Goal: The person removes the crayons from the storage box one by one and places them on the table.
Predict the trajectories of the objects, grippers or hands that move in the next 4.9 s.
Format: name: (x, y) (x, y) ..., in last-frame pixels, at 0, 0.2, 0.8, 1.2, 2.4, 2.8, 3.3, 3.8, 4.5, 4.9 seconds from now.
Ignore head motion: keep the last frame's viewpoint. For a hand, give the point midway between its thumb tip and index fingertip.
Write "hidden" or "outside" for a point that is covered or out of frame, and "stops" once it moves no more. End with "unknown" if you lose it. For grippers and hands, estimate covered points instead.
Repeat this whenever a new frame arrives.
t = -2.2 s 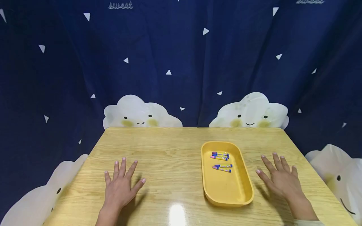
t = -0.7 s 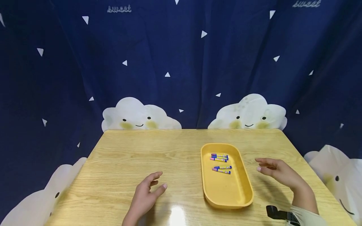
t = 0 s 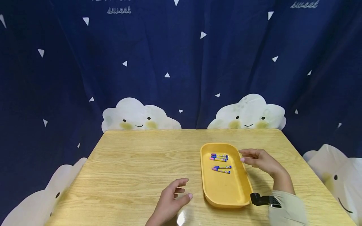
pink crayon: (218, 159) (218, 159) (218, 159) (218, 159) (215, 159) (214, 159) (213, 161) (214, 161) (216, 155) (219, 152)
left hand: (191, 186) (197, 189) (208, 189) (212, 189) (211, 192) stops
right hand: (242, 154) (238, 153) (224, 153) (221, 153) (217, 159) (216, 160) (215, 160) (215, 161) (218, 154) (221, 152)

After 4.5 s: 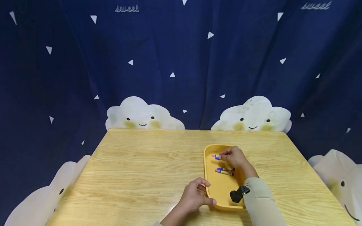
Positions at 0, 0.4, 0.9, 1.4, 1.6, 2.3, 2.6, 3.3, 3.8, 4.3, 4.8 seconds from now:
pink crayon: (220, 156) (223, 154) (238, 151) (253, 151) (258, 154) (262, 159) (263, 161) stops
right hand: (221, 156) (225, 154) (241, 151) (256, 152) (261, 154) unknown

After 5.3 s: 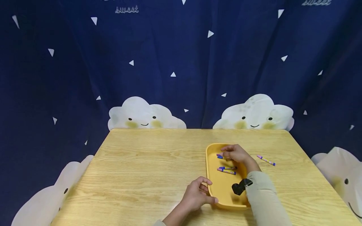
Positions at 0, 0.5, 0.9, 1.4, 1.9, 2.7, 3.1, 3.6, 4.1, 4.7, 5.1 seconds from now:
blue crayon: (225, 158) (222, 156) (222, 156) (222, 158) (221, 160) (221, 160) (222, 157) (225, 156) (237, 155) (256, 155) (263, 159)
right hand: (223, 153) (222, 153) (223, 155) (222, 158) (221, 159) (222, 161) (223, 158) (225, 156) (239, 154) (257, 155) (264, 159)

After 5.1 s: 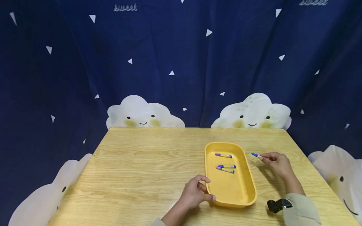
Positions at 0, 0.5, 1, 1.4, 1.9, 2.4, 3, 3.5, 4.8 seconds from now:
blue crayon: (260, 157) (266, 162) stops
right hand: (262, 157) (268, 162) (266, 162) (267, 162) (269, 154) (255, 147) (235, 145) (224, 148) (220, 155)

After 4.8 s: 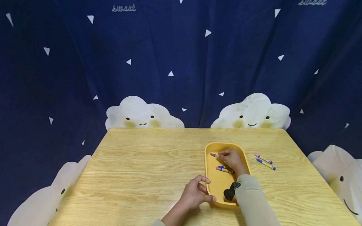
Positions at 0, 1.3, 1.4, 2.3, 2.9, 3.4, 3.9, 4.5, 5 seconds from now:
purple crayon: (219, 156) (222, 154) (223, 151) (224, 159) (222, 156) (220, 157) (220, 157) (222, 152) (224, 151)

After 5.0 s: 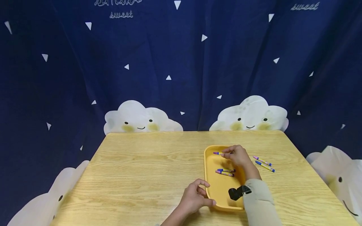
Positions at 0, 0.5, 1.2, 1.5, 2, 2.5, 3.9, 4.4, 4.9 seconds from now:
purple crayon: (223, 154) (237, 157) (257, 162) (263, 166) (267, 171) (267, 173) (268, 172) (268, 172) hidden
right hand: (224, 154) (239, 157) (259, 162) (265, 165) (269, 171) (269, 171) (272, 165) (257, 156) (238, 154)

